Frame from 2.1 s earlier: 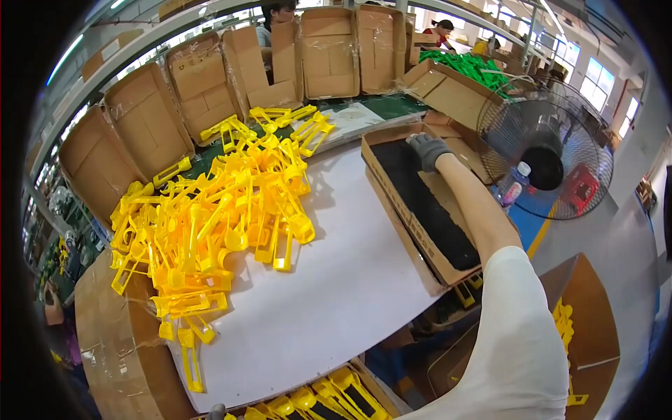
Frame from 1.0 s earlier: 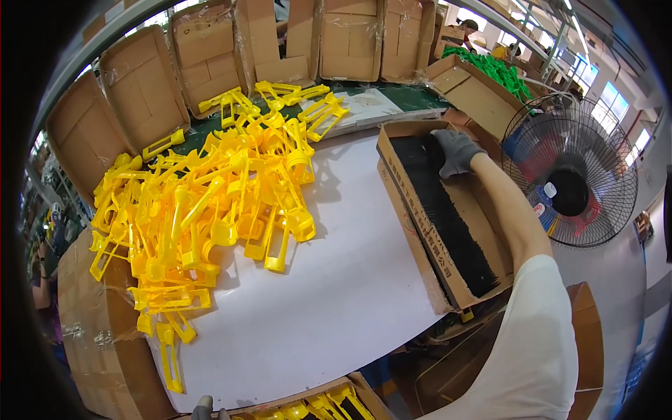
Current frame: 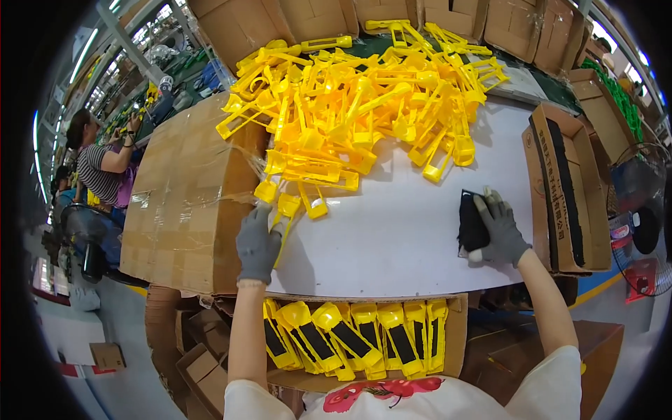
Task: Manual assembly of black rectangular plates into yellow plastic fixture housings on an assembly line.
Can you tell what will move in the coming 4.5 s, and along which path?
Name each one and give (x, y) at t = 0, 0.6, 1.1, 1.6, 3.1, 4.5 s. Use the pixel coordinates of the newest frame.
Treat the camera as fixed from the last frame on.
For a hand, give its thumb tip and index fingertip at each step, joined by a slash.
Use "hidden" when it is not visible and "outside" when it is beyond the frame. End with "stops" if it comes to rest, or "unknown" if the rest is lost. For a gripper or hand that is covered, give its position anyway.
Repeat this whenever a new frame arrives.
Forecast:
yellow plastic housing: (284, 226) (270, 238) (264, 239) (303, 261) (397, 355) (436, 343)
black rectangular plate: hidden hidden (459, 266) (475, 281) (401, 359) (436, 349)
left hand: (278, 223)/(270, 206) (273, 216)/(280, 194) (269, 216)/(280, 202) (277, 268)/(280, 254) (386, 357)/(390, 348) (304, 156)/(282, 132)
right hand: (472, 257)/(481, 197) (487, 259)/(489, 252) (462, 270)/(466, 259) (484, 270)/(485, 264) (421, 366)/(428, 358) (461, 272)/(469, 260)

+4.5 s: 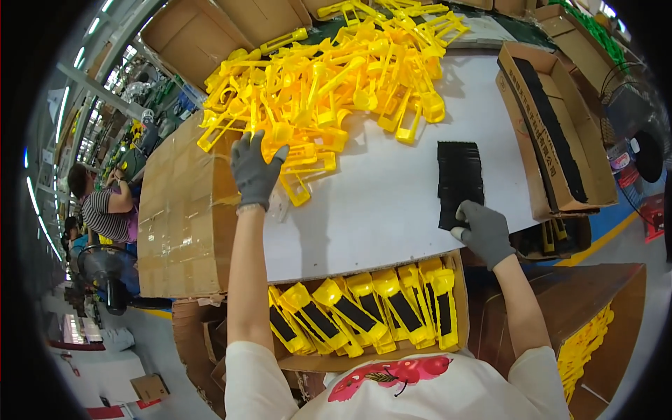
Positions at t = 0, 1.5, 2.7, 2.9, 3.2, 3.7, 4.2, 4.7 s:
yellow plastic housing: hidden (385, 224) (401, 281) (403, 287) (407, 289) (404, 327) (401, 333) (395, 310)
black rectangular plate: (454, 222) (499, 245) (415, 285) (415, 289) (413, 296) (408, 319) (404, 336) (398, 315)
left hand: (283, 150)/(258, 133) (346, 226)/(372, 218) (372, 293)/(380, 279) (378, 297)/(385, 284) (382, 299)/(388, 288) (390, 330)/(394, 319) (389, 331)/(390, 326) (384, 298)/(364, 286)
right hand: (458, 231)/(463, 217) (485, 244)/(489, 244) (434, 284)/(432, 273) (433, 286)/(433, 276) (429, 297)/(434, 288) (428, 335)/(435, 323) (421, 342)/(431, 335) (466, 246)/(469, 237)

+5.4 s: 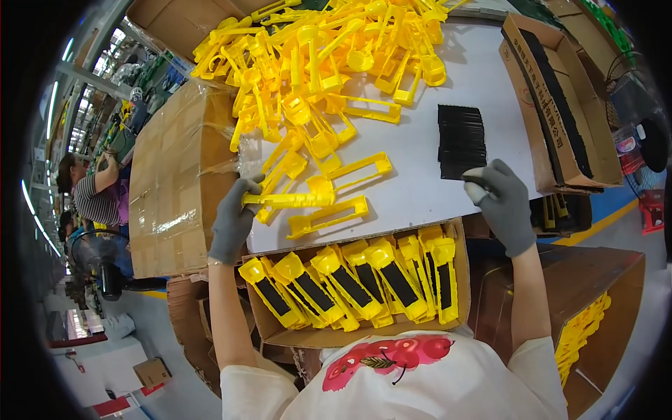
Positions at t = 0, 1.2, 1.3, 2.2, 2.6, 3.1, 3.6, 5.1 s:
yellow plastic housing: (289, 196) (394, 282) (396, 294) (389, 280) hidden hidden hidden hidden
yellow plastic housing: (352, 174) (352, 174) (352, 174) (352, 174) (344, 182) (382, 211) (409, 241) (409, 267)
black rectangular plate: (462, 175) (406, 283) (403, 295) (390, 286) hidden hidden hidden hidden
black rectangular plate: hidden hidden hidden (454, 177) (456, 179) (409, 222) (407, 258) (423, 270)
left hand: (261, 204)/(259, 193) (376, 289)/(378, 273) (378, 295)/(382, 280) (382, 254)/(374, 242) (317, 197)/(314, 184) (352, 232)/(359, 214) (366, 253)/(367, 243) (372, 276)/(385, 257)
right hand: (469, 189)/(468, 178) (434, 267)/(459, 236) (423, 297)/(430, 279) (460, 182)/(460, 167) (454, 182)/(456, 171) (425, 227)/(427, 211) (425, 260)/(426, 251) (439, 268)/(440, 256)

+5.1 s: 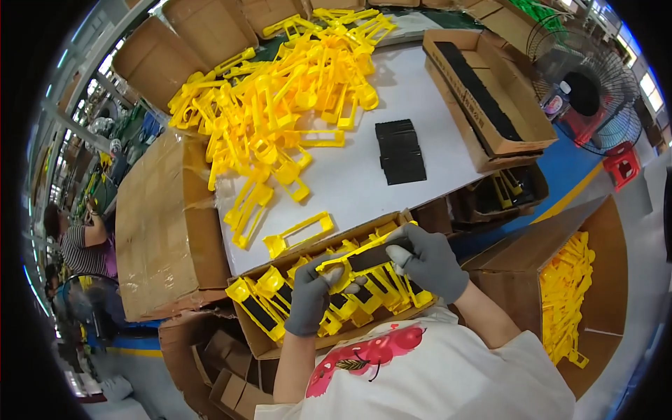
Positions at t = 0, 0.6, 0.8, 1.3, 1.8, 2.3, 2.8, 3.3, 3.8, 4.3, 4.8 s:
yellow plastic housing: (365, 255) (366, 260) (365, 261) (363, 260) (365, 262) (365, 267) (369, 272) (371, 274) (365, 282) (375, 300) (395, 254)
black rectangular plate: (378, 255) (371, 262) (369, 262) (367, 260) (367, 260) (367, 262) (369, 259) (369, 267) (369, 276) (381, 295) (396, 262)
left hand: (338, 272)/(346, 255) (343, 277)/(348, 264) (342, 279)/(348, 267) (339, 279)/(343, 266) (346, 282)/(350, 270) (348, 291)/(351, 279) (348, 305)/(355, 290) (357, 309)/(360, 294) (351, 312)/(353, 299) (362, 305)/(359, 295) (367, 250)/(363, 222)
right hand: (391, 250)/(391, 241) (386, 260)/(390, 252) (388, 259)/(391, 251) (386, 264)/(391, 255) (382, 263)/(390, 254) (386, 273)/(394, 266) (390, 287)/(396, 277) (390, 291)/(396, 281) (387, 285)/(400, 254) (400, 315)/(413, 304) (420, 215)/(422, 206)

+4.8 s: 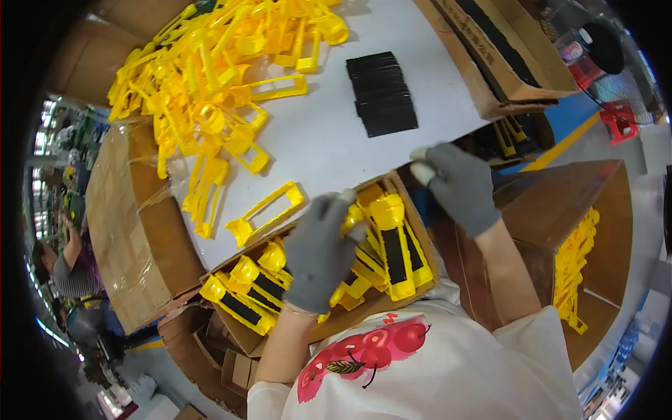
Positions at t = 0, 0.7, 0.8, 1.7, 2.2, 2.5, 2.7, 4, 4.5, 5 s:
yellow plastic housing: (266, 213) (251, 202) (282, 200) (345, 254) (359, 294) (303, 274) (321, 266) hidden hidden hidden
yellow plastic housing: hidden (211, 200) (211, 200) (211, 200) (211, 200) (211, 200) (211, 200) (227, 206) (277, 171) (278, 179)
black rectangular plate: hidden (410, 117) (394, 184) (349, 260) (322, 269) (309, 273) (331, 272) hidden hidden hidden
left hand: (351, 223)/(341, 189) (237, 235)/(237, 224) (256, 243)/(259, 227) (330, 279)/(331, 261) (343, 303)/(345, 290) (279, 283)/(279, 270) (307, 257)/(301, 250) (226, 199)/(215, 206) (279, 205)/(262, 190) (252, 205)/(236, 193)
right hand: (417, 172)/(418, 160) (398, 133)/(400, 123) (392, 174)/(397, 161) (362, 258)/(372, 235) (392, 288)/(398, 273) (390, 276)/(401, 255) (387, 263)/(399, 257) (402, 136)/(409, 121) (398, 144)/(406, 127) (386, 143)/(387, 124)

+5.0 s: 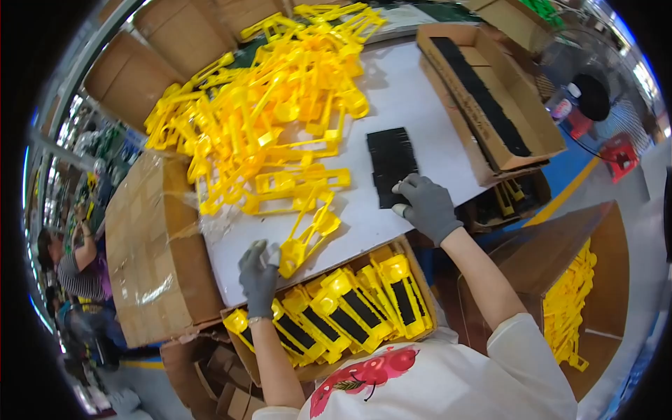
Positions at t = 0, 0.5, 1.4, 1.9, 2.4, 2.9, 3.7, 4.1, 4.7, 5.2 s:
yellow plastic housing: (304, 233) (304, 224) (351, 286) (354, 314) (340, 321) hidden hidden hidden hidden hidden
yellow plastic housing: (312, 241) (312, 241) (312, 241) (312, 241) (312, 241) (312, 220) (333, 277) (344, 287) (352, 293) (352, 328)
black rectangular plate: (394, 201) (399, 191) (362, 288) (354, 309) (347, 327) hidden hidden hidden hidden hidden
black rectangular plate: hidden hidden hidden hidden hidden (390, 192) (374, 272) (366, 287) (367, 297) hidden
left hand: (279, 252)/(265, 240) (283, 248)/(279, 237) (330, 305)/(335, 287) (340, 326)/(340, 314) (333, 318)/(326, 289) (318, 232)/(333, 211) (312, 291)/(313, 274) (330, 304)/(333, 284) (349, 310)/(349, 292) (343, 339)/(345, 326)
right hand: (400, 209)/(402, 193) (398, 201)/(400, 191) (372, 282)/(381, 272) (383, 309)/(386, 276) (399, 301)/(401, 281) (399, 194)/(397, 180) (393, 266)/(391, 256) (381, 282)/(385, 268) (379, 290)/(386, 277) (385, 325)/(388, 313)

